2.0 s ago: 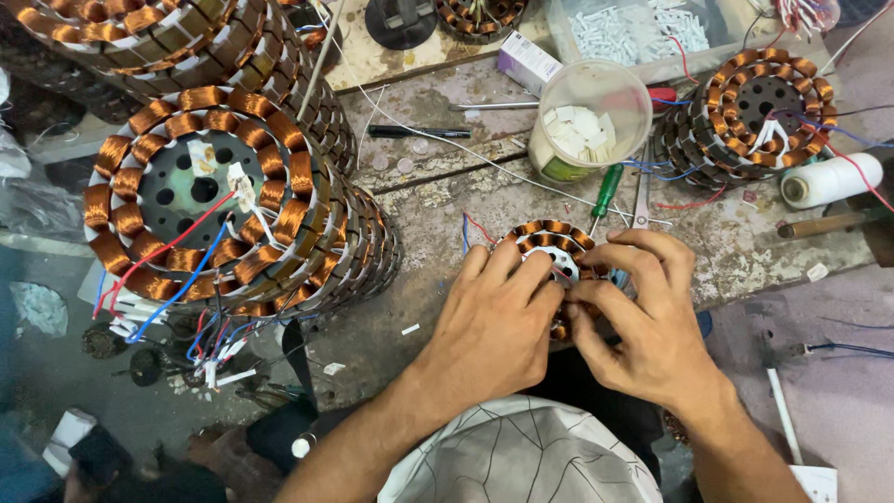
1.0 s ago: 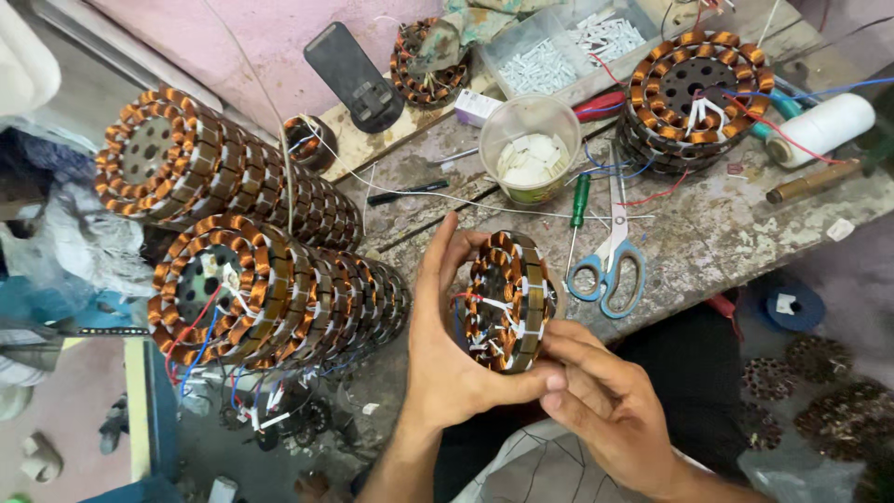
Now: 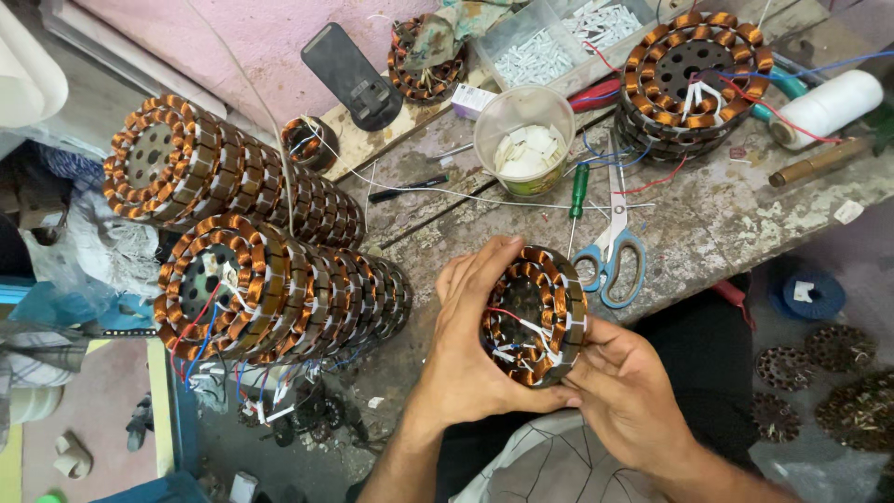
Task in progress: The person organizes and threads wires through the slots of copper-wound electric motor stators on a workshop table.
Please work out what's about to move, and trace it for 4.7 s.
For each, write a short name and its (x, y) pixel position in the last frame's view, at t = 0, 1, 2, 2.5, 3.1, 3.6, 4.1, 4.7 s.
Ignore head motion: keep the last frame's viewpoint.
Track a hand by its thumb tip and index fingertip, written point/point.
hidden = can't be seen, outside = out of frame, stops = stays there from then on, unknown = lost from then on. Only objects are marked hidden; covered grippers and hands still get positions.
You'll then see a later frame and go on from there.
copper-wound stator with red and blue lead wires: (532, 316) (503, 285) (494, 282) (503, 281) (507, 281) stops
left hand: (574, 400)/(516, 243) (521, 360)/(507, 254) (495, 329)/(495, 305) (493, 320)/(493, 295) (499, 326)/(507, 296) (492, 320)/(494, 303) (494, 322)/(507, 298) (495, 326)/(511, 305)
right hand: (568, 358)/(554, 324) (532, 322)/(525, 299) (526, 315)/(517, 296) (527, 315)/(517, 291) (533, 315)/(527, 298) stops

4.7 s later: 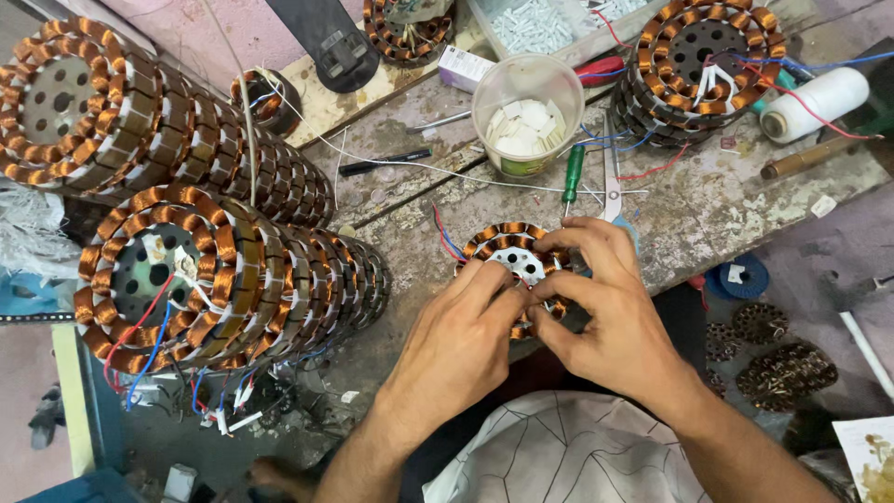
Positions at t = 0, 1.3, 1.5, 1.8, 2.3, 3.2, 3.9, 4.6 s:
copper-wound stator with red and blue lead wires: (514, 278) (508, 285) (504, 286) (501, 280) (499, 279) (508, 281) (513, 281) (491, 307)
left hand: (500, 327)/(519, 305) (495, 340)/(502, 323) (496, 337)/(502, 321) (503, 336)/(501, 319) (502, 337)/(498, 315) (492, 341)/(501, 317) (508, 346)/(520, 327) (506, 330)/(496, 333)
right hand: (540, 315)/(540, 298) (530, 337)/(529, 321) (535, 337)/(529, 317) (536, 328)/(535, 318) (526, 327)/(528, 315) (529, 333)/(528, 318) (547, 335)/(546, 312) (535, 291)/(512, 255)

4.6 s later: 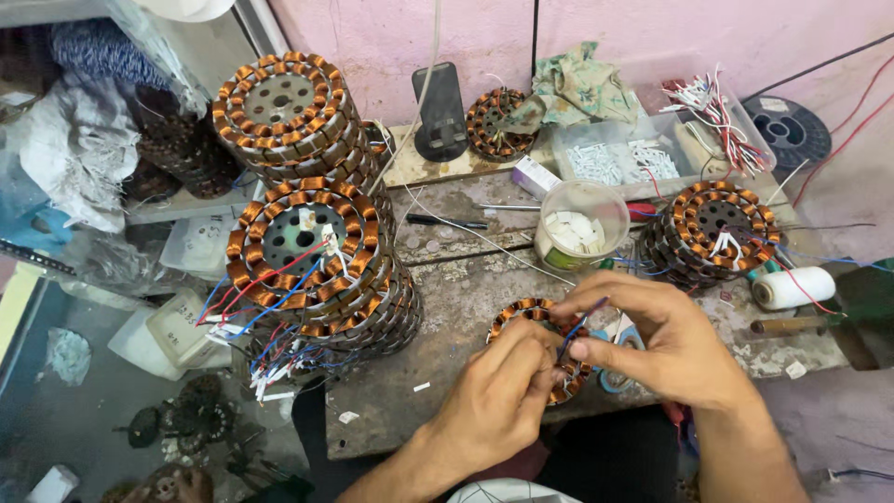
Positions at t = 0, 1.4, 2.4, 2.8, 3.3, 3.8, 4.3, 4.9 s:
left hand: (547, 372)/(543, 369) (561, 357)/(554, 351) (570, 362)/(572, 346) (575, 374)/(569, 358) (571, 365)/(568, 351) (566, 372)/(562, 353) (554, 369)/(550, 365) (572, 403)/(567, 394)
right hand: (577, 347)/(565, 313) (637, 341)/(633, 317) (617, 366)/(618, 346) (617, 377)/(615, 352) (609, 370)/(609, 347) (603, 371)/(604, 351) (590, 373)/(585, 355) (603, 404)/(608, 383)

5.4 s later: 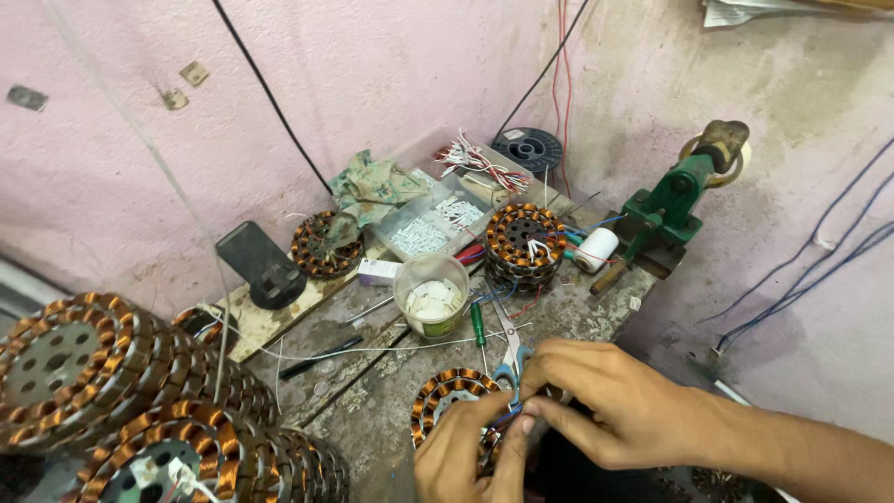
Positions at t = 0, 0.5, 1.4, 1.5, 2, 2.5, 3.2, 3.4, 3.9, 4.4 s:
copper-wound stator with red and blue lead wires: (458, 416) (447, 398) (449, 446) (448, 444) (438, 418) (448, 405) (453, 422) (450, 416) (434, 421) (432, 416)
small purple wire tie: hidden hidden hidden hidden hidden hidden hidden hidden (502, 404) (534, 404)
left hand: (519, 421)/(502, 408) (521, 404)/(521, 383) (523, 423)/(522, 412) (518, 424)/(518, 415) (492, 424)/(489, 413) (486, 413)/(484, 411) (471, 389)/(473, 384) (473, 387)/(474, 384) (488, 422)/(491, 404) (480, 403)/(477, 384)
right hand: (533, 416)/(533, 401) (535, 410)/(537, 385) (566, 299)/(559, 282) (563, 295)/(560, 281) (554, 311)/(561, 297) (561, 303)/(565, 298) (561, 299)/(557, 290) (518, 371)/(519, 348) (516, 412)/(513, 399) (538, 418)/(549, 389)

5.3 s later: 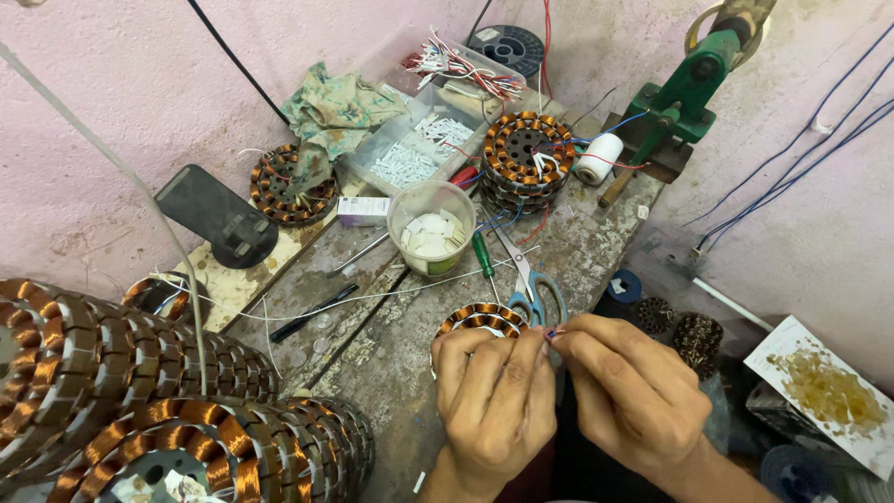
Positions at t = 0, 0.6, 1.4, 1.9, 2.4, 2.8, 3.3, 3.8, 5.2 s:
copper-wound stator with red and blue lead wires: (482, 352) (503, 377) (517, 383) (513, 379) (506, 368) (499, 370) (492, 361) stops
small purple wire tie: (553, 334) (571, 355) (514, 342) (521, 353) (522, 361) (515, 366) (518, 359) (513, 360) (508, 357)
left hand: (538, 345)/(536, 326) (574, 371)/(565, 333) (546, 351)/(513, 342) (537, 358)/(514, 360) (532, 374)/(496, 347) (518, 374)/(494, 344) (519, 374)/(487, 339) (513, 375)/(489, 341) (511, 367)/(496, 343)
right hand: (571, 344)/(570, 333) (587, 349)/(582, 338) (527, 332)/(519, 322) (528, 327)/(516, 322) (525, 311)/(514, 312) (525, 313)/(515, 308) (530, 363)/(509, 342) (524, 366)/(509, 349) (518, 363)/(514, 348)

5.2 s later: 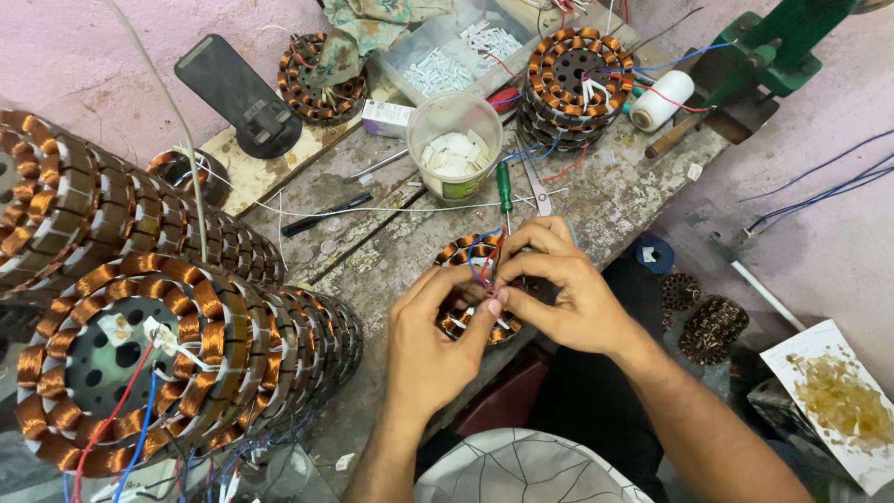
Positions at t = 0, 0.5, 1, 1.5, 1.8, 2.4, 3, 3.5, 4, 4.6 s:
small purple wire tie: (492, 291) (494, 289) (496, 288) (504, 293) (506, 302) (488, 280) stops
left hand: (492, 300)/(482, 274) (489, 289)/(483, 283) (486, 286)/(487, 271) (499, 304)/(507, 281) (501, 309)/(496, 296) (482, 279)/(473, 275) (477, 281)/(464, 273) (475, 276)/(456, 252) (478, 278)/(448, 252) (479, 285)/(450, 260)

